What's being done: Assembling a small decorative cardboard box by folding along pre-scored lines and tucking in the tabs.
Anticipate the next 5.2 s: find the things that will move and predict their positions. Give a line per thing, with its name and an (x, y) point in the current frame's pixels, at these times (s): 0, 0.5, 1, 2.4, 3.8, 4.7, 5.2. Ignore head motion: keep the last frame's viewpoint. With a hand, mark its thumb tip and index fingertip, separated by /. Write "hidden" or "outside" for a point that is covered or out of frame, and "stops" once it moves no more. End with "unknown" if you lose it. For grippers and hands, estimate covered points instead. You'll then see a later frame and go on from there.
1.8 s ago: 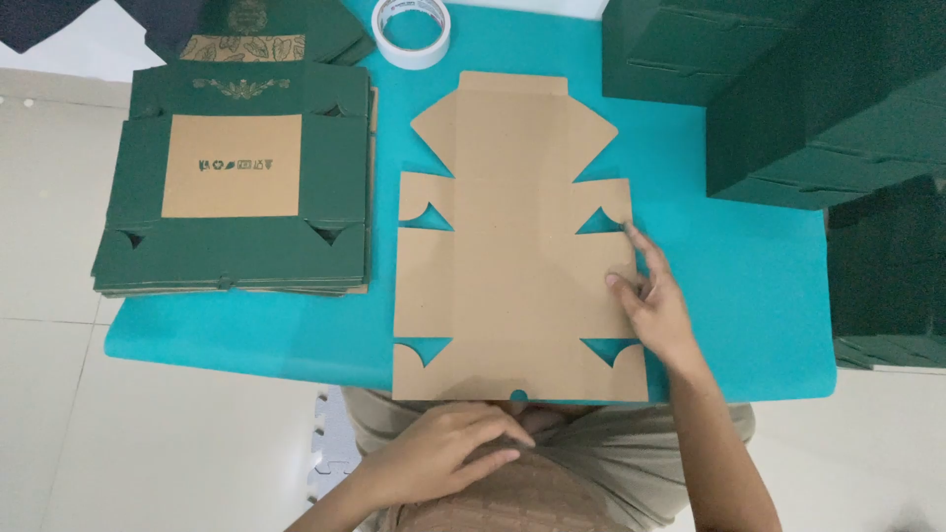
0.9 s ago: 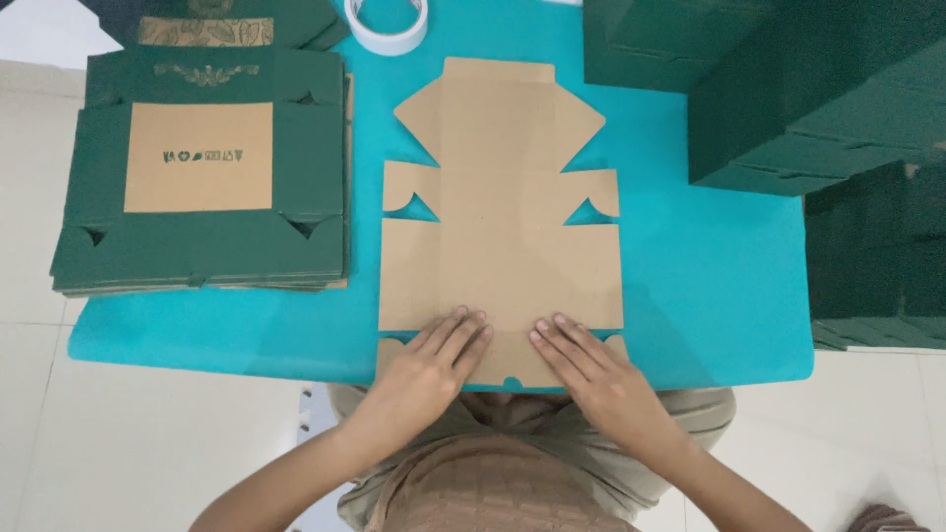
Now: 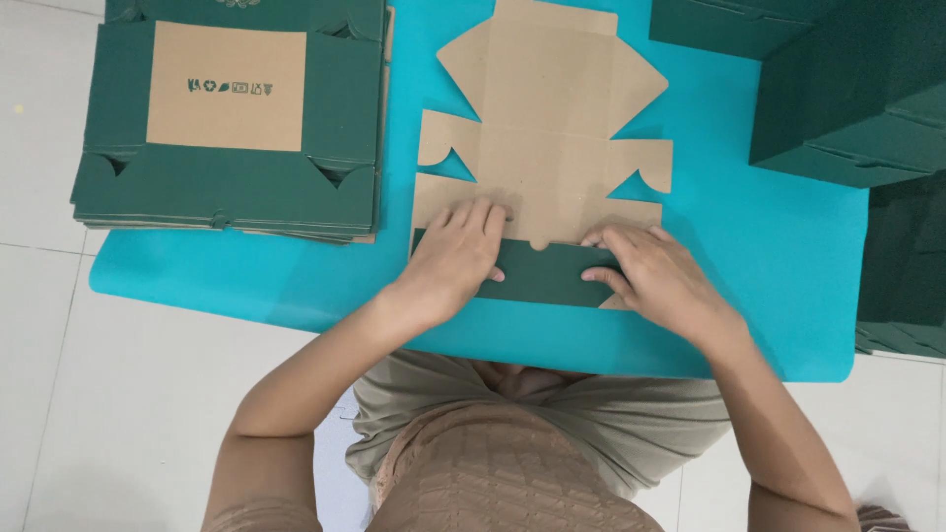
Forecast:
green and kraft cardboard box blank: (544, 185) (543, 180) (541, 180) (552, 184) (551, 176) (553, 203) (552, 205)
left hand: (499, 277)/(502, 218) (504, 339)/(522, 290) (507, 347)/(519, 286) (521, 188)/(512, 180) (523, 220)/(514, 147) (550, 204)/(557, 152) (564, 232)/(563, 158)
right hand: (585, 275)/(591, 252) (581, 331)/(565, 300) (557, 339)/(540, 301) (664, 209)/(643, 201) (526, 234)/(520, 178) (543, 277)/(582, 240) (698, 205)/(734, 167)

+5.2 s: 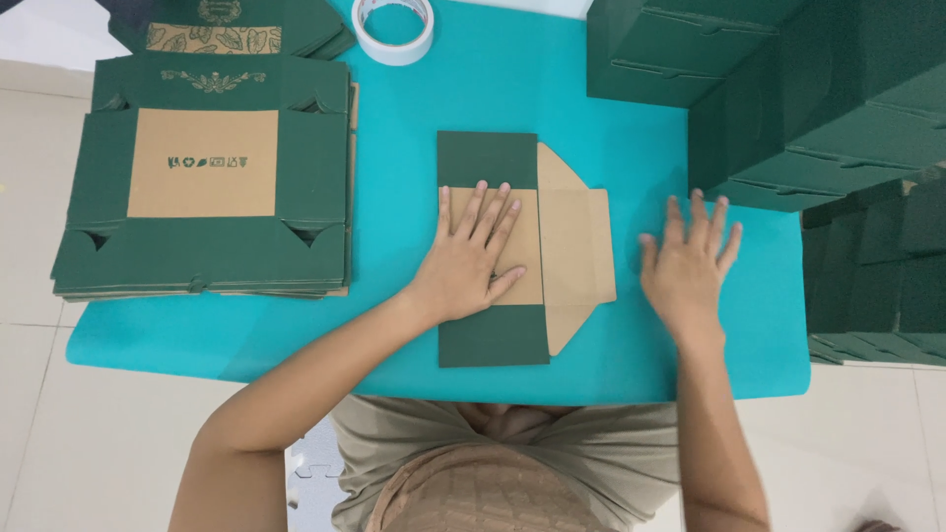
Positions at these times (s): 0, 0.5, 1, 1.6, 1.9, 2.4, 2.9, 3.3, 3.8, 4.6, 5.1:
left hand: (526, 271)/(518, 204) (526, 271)/(519, 203) (525, 270)/(519, 203) (526, 271)/(519, 205) (525, 272)/(518, 205) (530, 283)/(547, 279) (463, 252)/(456, 260) (391, 241)/(399, 249) (474, 302)/(475, 270) (560, 342)/(569, 292) (557, 341)/(568, 290)
right hand: (647, 238)/(673, 202) (595, 238)/(584, 195) (594, 264)/(579, 222) (595, 316)/(581, 271) (593, 337)/(583, 292) (572, 285)/(596, 280) (629, 269)/(627, 243) (655, 265)/(654, 239) (640, 292)/(626, 285) (621, 286)/(645, 280) (620, 313)/(614, 296)

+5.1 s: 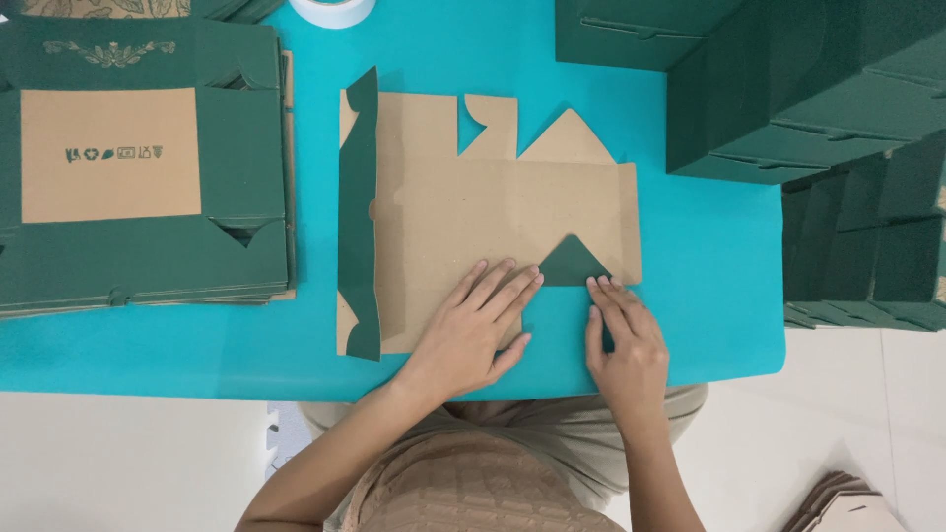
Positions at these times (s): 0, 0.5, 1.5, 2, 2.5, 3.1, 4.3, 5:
left hand: (527, 338)/(538, 282) (528, 345)/(533, 285) (488, 359)/(473, 276) (482, 368)/(477, 306) (490, 355)/(482, 286) (500, 347)/(489, 284) (420, 323)/(412, 287) (424, 269)/(379, 210)
right hand: (594, 303)/(587, 285) (573, 315)/(572, 285) (546, 324)/(533, 285) (551, 328)/(527, 291) (533, 329)/(511, 287) (537, 327)/(511, 285) (551, 322)/(546, 288) (510, 316)/(491, 284)

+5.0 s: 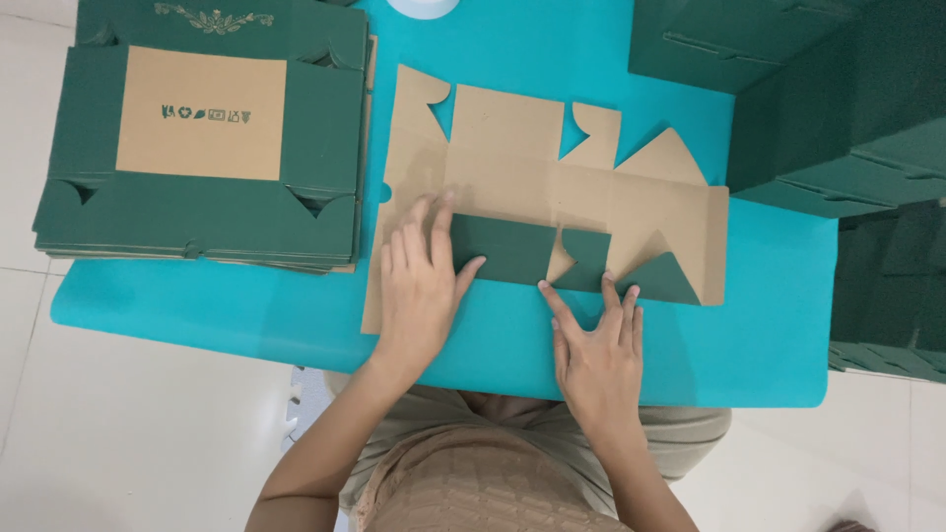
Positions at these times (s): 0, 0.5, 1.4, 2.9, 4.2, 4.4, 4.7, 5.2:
green and kraft cardboard box blank: (544, 214) (546, 212) (530, 207) (545, 224) (543, 225) (543, 226) (546, 222) (566, 213)
left hand: (478, 261)/(448, 198) (536, 337)/(533, 276) (514, 352)/(503, 267) (401, 274)/(376, 249) (420, 319)/(384, 275) (418, 316)/(384, 275) (410, 299)/(351, 260) (451, 258)/(412, 192)
right hand: (556, 317)/(541, 284) (556, 318)/(542, 283) (542, 330)/(539, 286) (558, 311)/(561, 291) (557, 309)/(557, 292) (556, 309)/(555, 293) (647, 300)/(695, 275) (637, 322)/(679, 293)

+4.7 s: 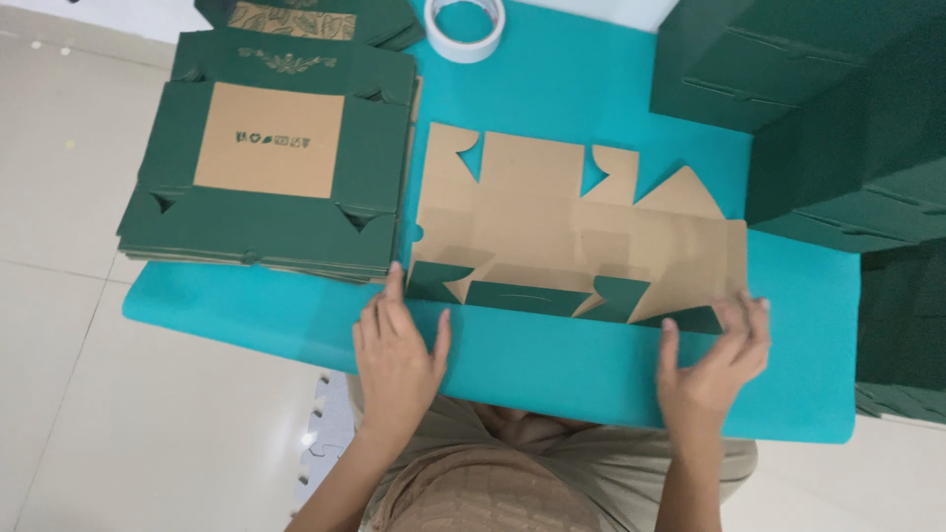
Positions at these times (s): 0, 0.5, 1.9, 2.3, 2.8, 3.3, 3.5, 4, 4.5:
green and kraft cardboard box blank: (576, 244) (596, 236) (556, 254) (546, 231) (568, 233) stops
left hand: (446, 311)/(396, 272) (488, 273)/(458, 210) (510, 409)/(525, 403) (368, 229)/(375, 222) (431, 169)/(441, 173) (651, 319)/(661, 291) (647, 317)/(658, 295) (642, 320)/(660, 304) (645, 316)/(658, 291)
right hand: (673, 322)/(720, 300) (663, 345)/(704, 318) (619, 106)/(605, 84) (727, 235)/(722, 216) (718, 334)/(721, 309) (696, 358)/(703, 307) (709, 319)/(720, 301) (700, 293)/(727, 269) (683, 326)/(677, 296)

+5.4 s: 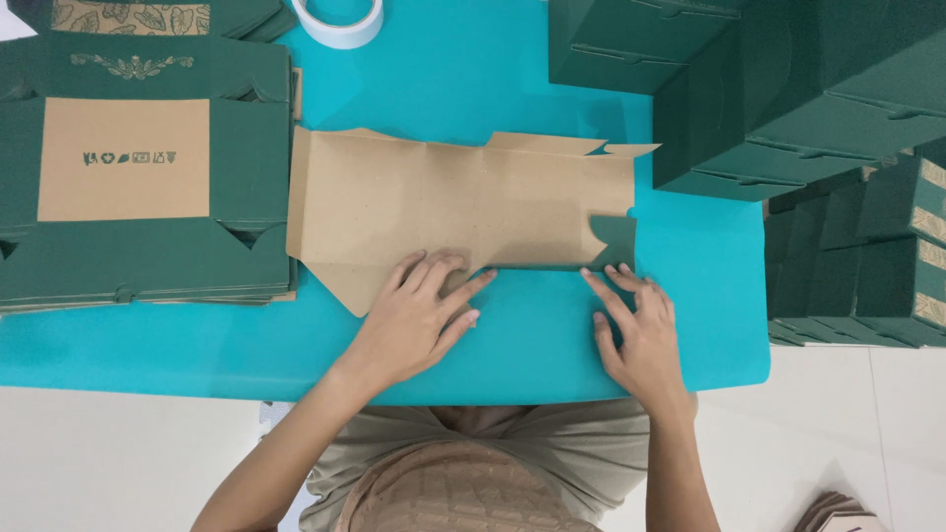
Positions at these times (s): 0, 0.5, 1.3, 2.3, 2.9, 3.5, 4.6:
left hand: (476, 314)/(487, 280) (491, 316)/(493, 266) (418, 291)/(417, 254) (403, 304)/(411, 288) (417, 302)/(434, 256) (430, 303)/(445, 267) (381, 264)/(347, 207)
right hand: (600, 308)/(581, 274) (586, 296)/(572, 267) (537, 302)/(537, 266) (507, 306)/(488, 271) (501, 307)/(473, 271) (495, 301)/(466, 264) (459, 298)/(417, 264)

